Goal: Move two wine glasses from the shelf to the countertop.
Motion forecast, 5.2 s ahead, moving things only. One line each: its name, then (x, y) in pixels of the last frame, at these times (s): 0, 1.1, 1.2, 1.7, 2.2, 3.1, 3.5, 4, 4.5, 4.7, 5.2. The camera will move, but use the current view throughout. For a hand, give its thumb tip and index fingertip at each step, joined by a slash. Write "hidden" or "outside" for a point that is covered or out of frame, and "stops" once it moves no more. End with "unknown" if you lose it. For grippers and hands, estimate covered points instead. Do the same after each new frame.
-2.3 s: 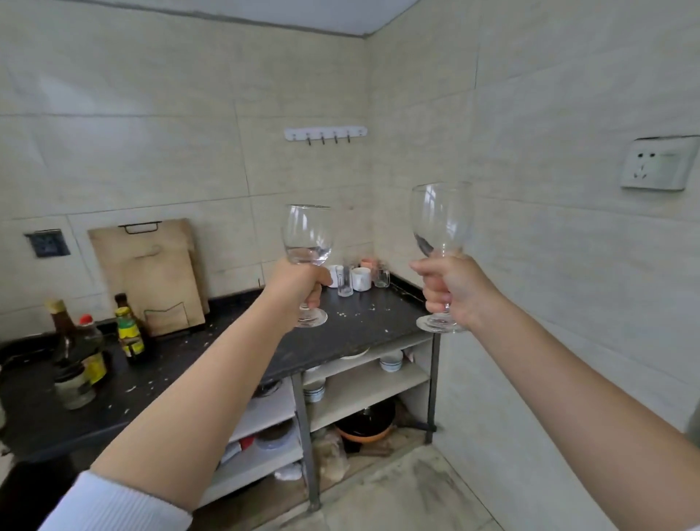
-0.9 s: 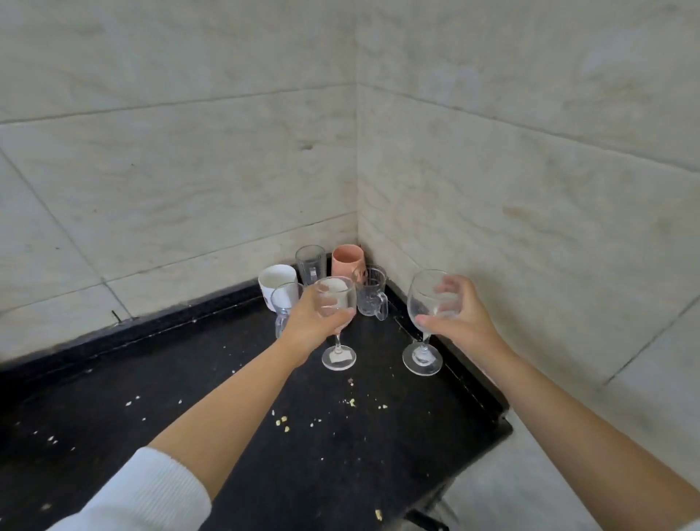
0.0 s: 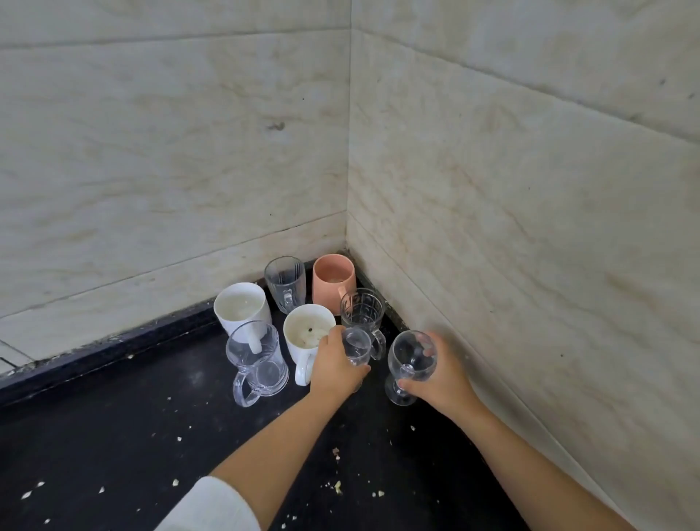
left hand: (368, 365)/(347, 334) outside outside unknown
right hand: (394, 383)/(409, 338) outside outside unknown

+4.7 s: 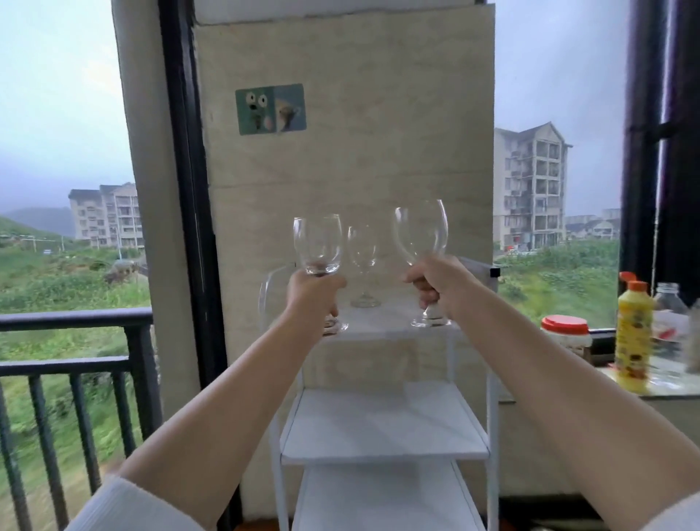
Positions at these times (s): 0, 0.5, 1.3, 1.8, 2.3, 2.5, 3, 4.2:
small clear wine glass: (320, 265) (685, 370) hidden hidden hidden hidden hidden hidden
large clear wine glass: (424, 254) outside hidden hidden hidden hidden hidden hidden
left hand: (343, 287)/(334, 287) (697, 406)/(698, 409) unknown
right hand: (404, 281)/(424, 273) outside unknown

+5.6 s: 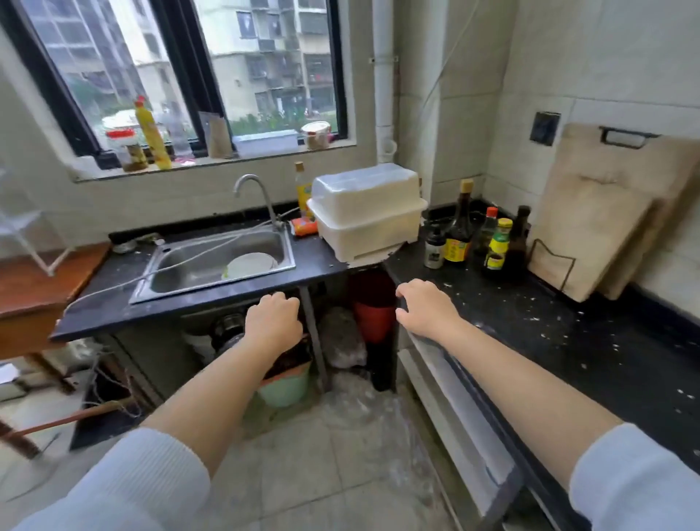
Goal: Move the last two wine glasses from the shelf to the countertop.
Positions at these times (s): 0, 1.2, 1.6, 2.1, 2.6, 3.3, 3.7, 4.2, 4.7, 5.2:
small clear wine glass: hidden outside outside outside outside outside outside outside (37, 157) (262, 267)
medium clear wine glass: hidden outside outside outside outside outside outside outside outside (200, 318)
left hand: (294, 316)/(290, 309) outside outside outside outside outside outside outside (60, 182)/(43, 157) (250, 296)/(257, 268)
right hand: (398, 306)/(397, 292) outside outside outside outside outside outside outside (14, 191)/outside (220, 316)/(195, 309)

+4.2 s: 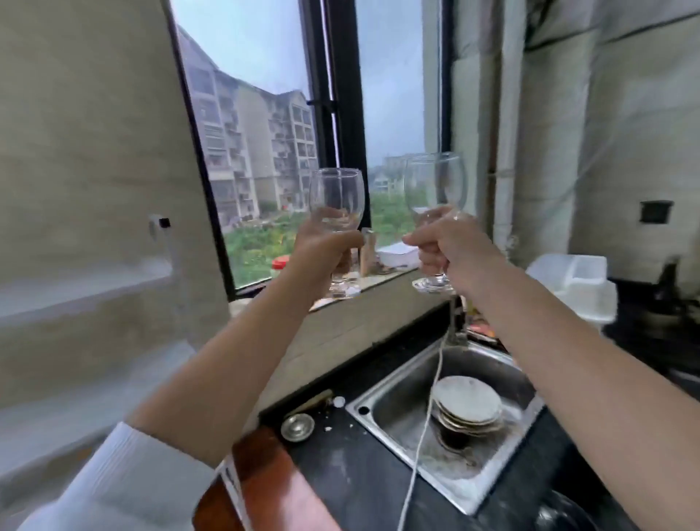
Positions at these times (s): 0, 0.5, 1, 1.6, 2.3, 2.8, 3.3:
small clear wine glass: (339, 222) outside outside outside outside outside outside
medium clear wine glass: (435, 214) outside outside outside outside outside outside
left hand: (356, 249)/(342, 221) outside outside outside outside outside outside
right hand: (401, 245)/(420, 222) outside outside outside outside outside outside

